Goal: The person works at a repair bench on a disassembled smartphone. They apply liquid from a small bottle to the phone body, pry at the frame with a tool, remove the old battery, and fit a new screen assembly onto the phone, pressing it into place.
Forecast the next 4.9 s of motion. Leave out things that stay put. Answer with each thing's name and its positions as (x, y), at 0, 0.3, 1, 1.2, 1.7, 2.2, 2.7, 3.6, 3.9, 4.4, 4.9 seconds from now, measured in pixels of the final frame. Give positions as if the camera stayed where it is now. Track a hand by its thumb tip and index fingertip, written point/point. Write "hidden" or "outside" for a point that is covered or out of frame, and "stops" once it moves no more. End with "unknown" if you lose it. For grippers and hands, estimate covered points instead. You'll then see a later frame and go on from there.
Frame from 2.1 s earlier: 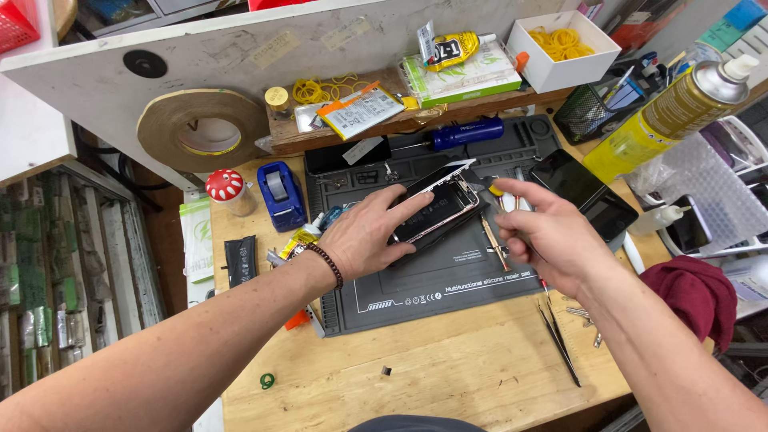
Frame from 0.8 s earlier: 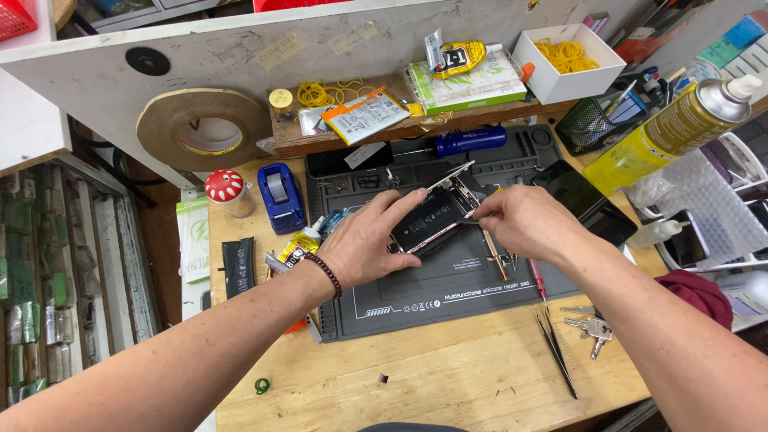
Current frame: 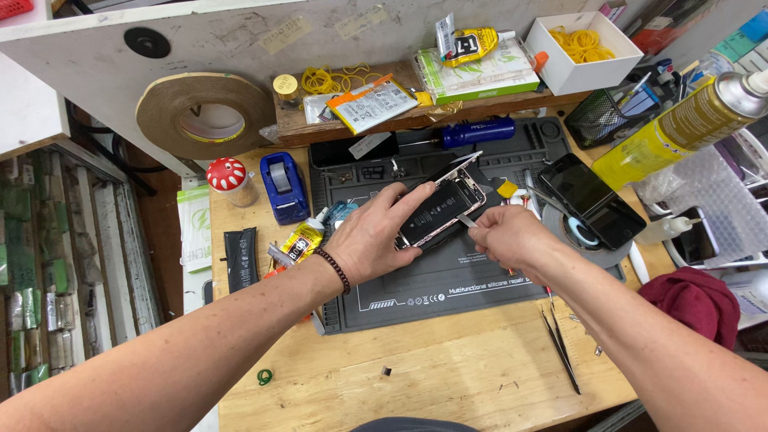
opened pink smartphone with raised screen: (440, 204) (461, 211) (492, 222) (491, 220) (486, 219) (487, 219) (487, 224) (484, 223) (473, 210) (479, 216) (494, 227)
flat metal pry tool: (469, 223) (485, 230) (504, 240) (504, 240) (494, 245) (488, 248) (484, 253) (500, 241) (527, 225) (531, 228) (518, 232)
black phone battery: (434, 211) (455, 219) (486, 231) (486, 228) (479, 228) (481, 228) (481, 233) (478, 232) (473, 219) (481, 225) (488, 234)
left hand: (413, 253)/(431, 182) (434, 262)/(450, 188) (467, 275)/(481, 199) (465, 272)/(480, 197) (458, 272)/(472, 196) (461, 275)/(473, 197) (461, 282)/(474, 199) (460, 283)/(469, 196) (457, 262)/(451, 176) (463, 267)/(452, 179) (465, 281)/(473, 199)
right hand: (469, 231)/(474, 242) (486, 239)/(488, 247) (507, 246)/(514, 257) (506, 248)/(509, 259) (497, 250)/(501, 263) (492, 259)/(493, 269) (487, 260)/(494, 272) (503, 250)/(506, 262) (522, 222)/(523, 232) (529, 229)/(530, 238) (521, 234)/(521, 241)

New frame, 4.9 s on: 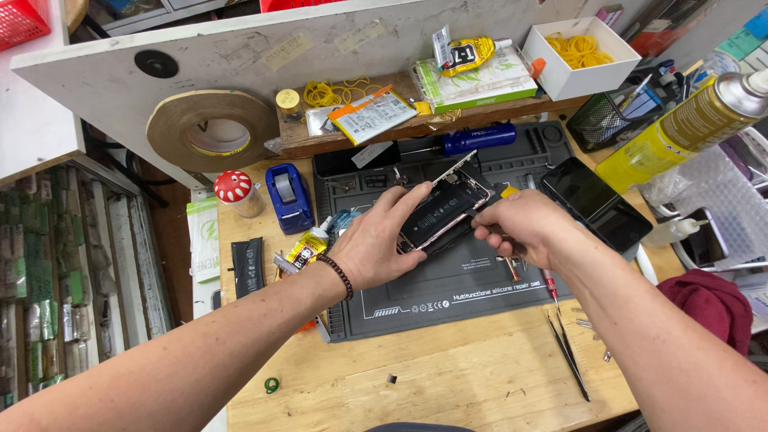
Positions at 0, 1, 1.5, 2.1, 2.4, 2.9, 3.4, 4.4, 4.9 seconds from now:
flat metal pry tool: (476, 217) (473, 225) (469, 223) (473, 231) (478, 224) (478, 229) (462, 239) (447, 250) (449, 253)
left hand: (418, 259)/(426, 181) (419, 266)/(431, 192) (420, 264)/(431, 192) (424, 273)/(436, 197) stops
right hand: (479, 220)/(479, 226) (479, 232)/(472, 239) (470, 226)/(467, 237) (481, 234)/(476, 244) (478, 226)/(478, 237) (485, 233)/(475, 240) (466, 242)/(467, 255) (450, 251)/(452, 272) (457, 257)/(449, 268)

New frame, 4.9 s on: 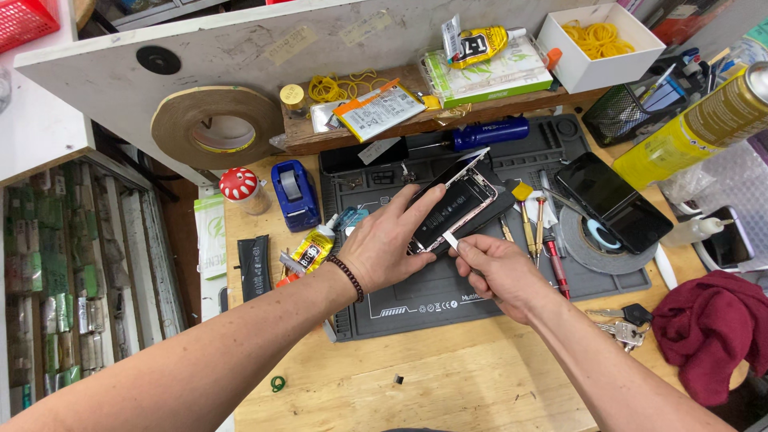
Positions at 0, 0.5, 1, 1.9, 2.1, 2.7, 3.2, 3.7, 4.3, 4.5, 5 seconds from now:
opened pink smartphone with raised screen: (454, 206) (452, 206) (452, 206) (451, 207) (452, 206) (449, 206) (446, 202) (435, 185) (423, 180) (424, 178) (416, 174)
flat metal pry tool: (452, 241) (446, 240) (447, 242) (438, 248) (438, 247) (446, 239) (449, 237) (500, 268) stops
small translucent squeeze bottle: (692, 232) (692, 232) (692, 232) (692, 232) (692, 232) (692, 232) (692, 232) (692, 232) (707, 223) (640, 188) (460, 180)
black phone battery: (449, 212) (447, 212) (447, 212) (447, 213) (447, 212) (444, 211) (441, 209) (435, 193) (424, 187) (425, 185) (416, 187)
black rectangular support pad: (474, 220) (474, 220) (474, 220) (474, 220) (474, 220) (474, 220) (474, 220) (464, 213) (451, 206) (450, 205) (432, 211)
left hand: (429, 261)/(440, 185) (427, 259)/(439, 182) (428, 259)/(440, 184) (431, 259)/(439, 186) (433, 259)/(439, 186) (424, 259)/(437, 185) (422, 262)/(431, 181) (413, 230)/(412, 153) (407, 221)/(403, 145) (406, 218)/(402, 144) (409, 214)/(404, 140)
right hand: (461, 245)/(453, 257) (445, 240)/(446, 256) (456, 245)/(446, 256) (448, 253)/(439, 264) (447, 252)/(436, 263) (453, 240)/(448, 252) (463, 239)/(461, 254) (565, 234)/(591, 224) (680, 227)/(706, 228) (618, 205)/(649, 180) (471, 192)/(458, 164)

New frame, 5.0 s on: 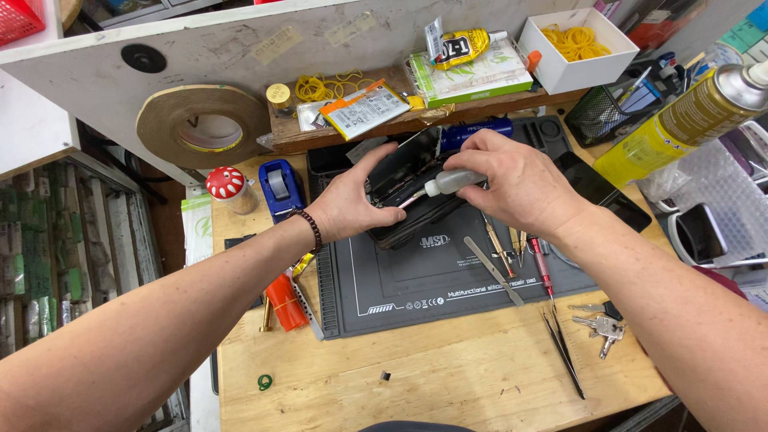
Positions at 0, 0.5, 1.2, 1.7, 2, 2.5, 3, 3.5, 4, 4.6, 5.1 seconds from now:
opened pink smartphone with raised screen: (407, 176) (406, 175) (408, 174) (407, 173) (407, 173) (408, 173) (412, 174) (434, 196) (433, 197) (438, 198) (441, 203)
flat metal pry tool: (493, 270) (493, 270) (493, 270) (493, 270) (493, 270) (493, 270) (493, 270) (493, 270) (493, 270) (501, 244) (475, 212)
small translucent squeeze bottle: (454, 181) (444, 177) (472, 157) (442, 171) (444, 169) (456, 164) (501, 155) (691, 231) (670, 233) stops
black phone battery: (407, 190) (404, 189) (413, 185) (406, 187) (406, 186) (409, 185) (417, 184) (433, 204) (430, 204) (434, 206) (436, 210)
black rectangular support pad: (424, 214) (421, 211) (431, 204) (426, 208) (426, 207) (428, 205) (432, 203) (457, 220) stops
left hand: (400, 217)/(394, 143) (400, 216)/(394, 143) (401, 217)/(393, 142) (401, 216)/(395, 142) (402, 215)/(394, 143) (402, 216)/(394, 142) (404, 218)/(398, 142) (413, 244)/(416, 166) (415, 244)/(418, 166) (414, 251)/(417, 169) (418, 263)/(426, 177)
right hand: (462, 194)/(449, 167) (459, 184)/(444, 166) (488, 165)/(471, 146) (463, 178)/(444, 159) (465, 177)/(445, 159) (476, 172)/(456, 153) (508, 170)/(503, 132) (666, 241)/(700, 237) (623, 246)/(638, 234) (501, 253)/(500, 242) (483, 219)/(484, 228)

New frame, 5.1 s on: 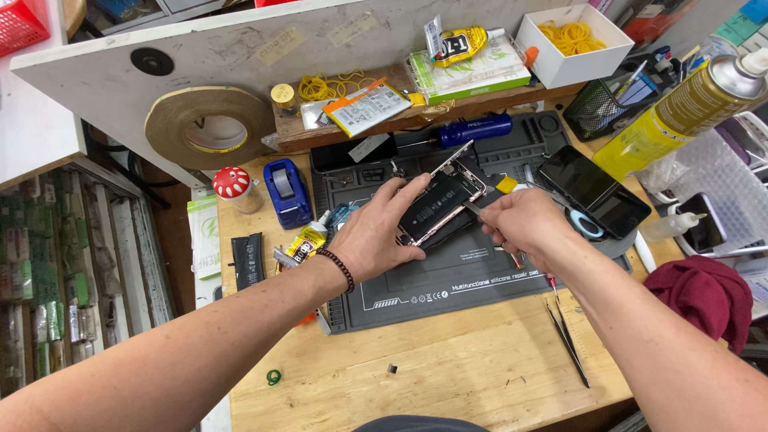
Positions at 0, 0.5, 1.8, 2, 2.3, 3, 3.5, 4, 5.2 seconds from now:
flat metal pry tool: (474, 209) (469, 210) (457, 220) (456, 219) (451, 222) (447, 226) (440, 234) (437, 233) (429, 236)
right hand: (483, 216)/(484, 225) (471, 215)/(470, 225) (464, 227)/(457, 238) (462, 225)/(457, 235) (454, 224)/(458, 245) (452, 232)/(455, 245) (447, 238)/(447, 248) (446, 236)/(452, 257) (438, 237)/(441, 251)

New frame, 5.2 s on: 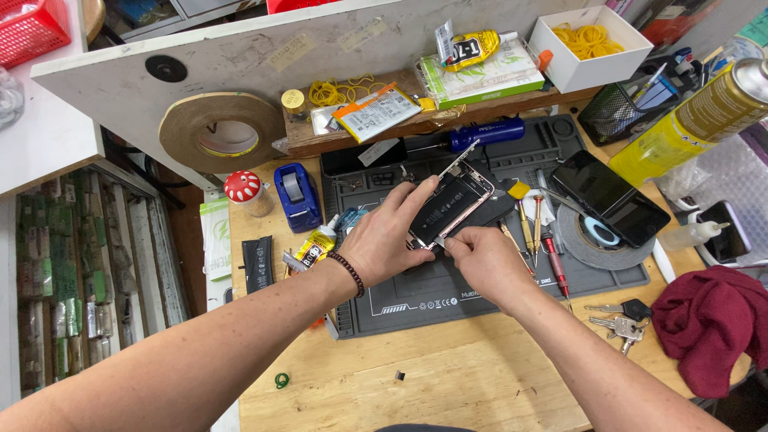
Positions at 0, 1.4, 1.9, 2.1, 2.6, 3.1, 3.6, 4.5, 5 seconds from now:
opened pink smartphone with raised screen: (451, 204) (450, 204) (449, 204) (450, 204) (450, 203) (448, 203) (442, 201) (426, 196) (421, 201)
flat metal pry tool: (440, 242) (464, 225) (478, 210) (479, 208) (478, 210) (487, 210) hidden hidden hidden
black phone battery: (446, 210) (445, 211) (445, 210) (445, 210) (445, 210) (444, 210) (442, 210) (428, 210) (425, 218)
left hand: (428, 260)/(433, 175) (430, 261)/(431, 175) (430, 263)/(430, 178) (432, 258)/(435, 179) (429, 258)/(430, 176) (425, 255)/(425, 172) (417, 253)/(419, 165) stops
right hand: (449, 243)/(452, 257) (475, 226)/(476, 239) (487, 215)/(489, 228) (482, 209)/(484, 224) (487, 212)/(489, 221) (501, 217)/(508, 226) (499, 210)/(512, 188) (455, 201)/(461, 194) (435, 237)/(431, 210)

